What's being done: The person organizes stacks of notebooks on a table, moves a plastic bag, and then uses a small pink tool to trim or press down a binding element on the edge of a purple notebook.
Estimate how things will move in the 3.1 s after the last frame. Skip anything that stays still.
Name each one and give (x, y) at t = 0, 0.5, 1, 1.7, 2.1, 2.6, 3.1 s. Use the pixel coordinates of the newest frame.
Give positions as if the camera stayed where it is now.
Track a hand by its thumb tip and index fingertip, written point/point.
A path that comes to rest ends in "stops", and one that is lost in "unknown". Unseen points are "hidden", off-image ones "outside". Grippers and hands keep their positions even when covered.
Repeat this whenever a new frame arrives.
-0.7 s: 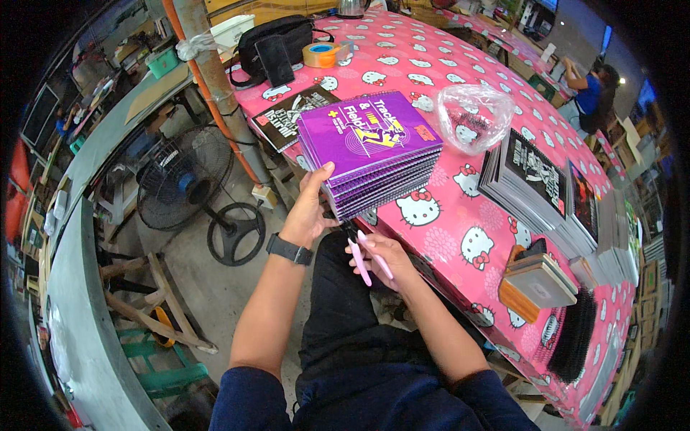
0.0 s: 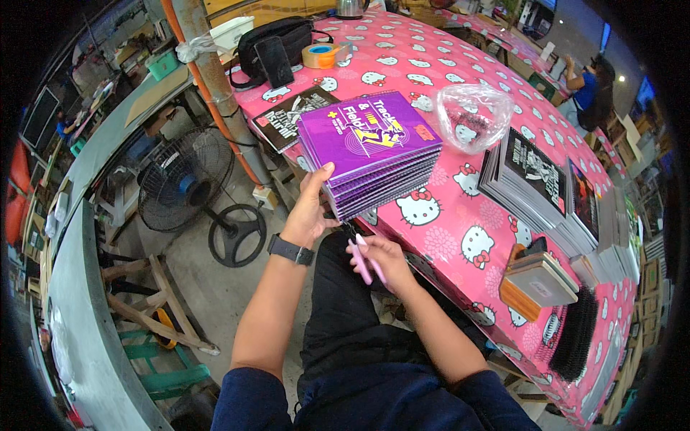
pink-handled pliers: (361, 251) (357, 246) (355, 247) (358, 248) (361, 253) (468, 226) (468, 237)
right hand: (358, 251)/(358, 238) (356, 255)/(366, 234) (353, 257)/(364, 235) (355, 258)/(366, 236) (357, 252)/(357, 239) (458, 236)/(472, 217) (418, 186)/(416, 181)

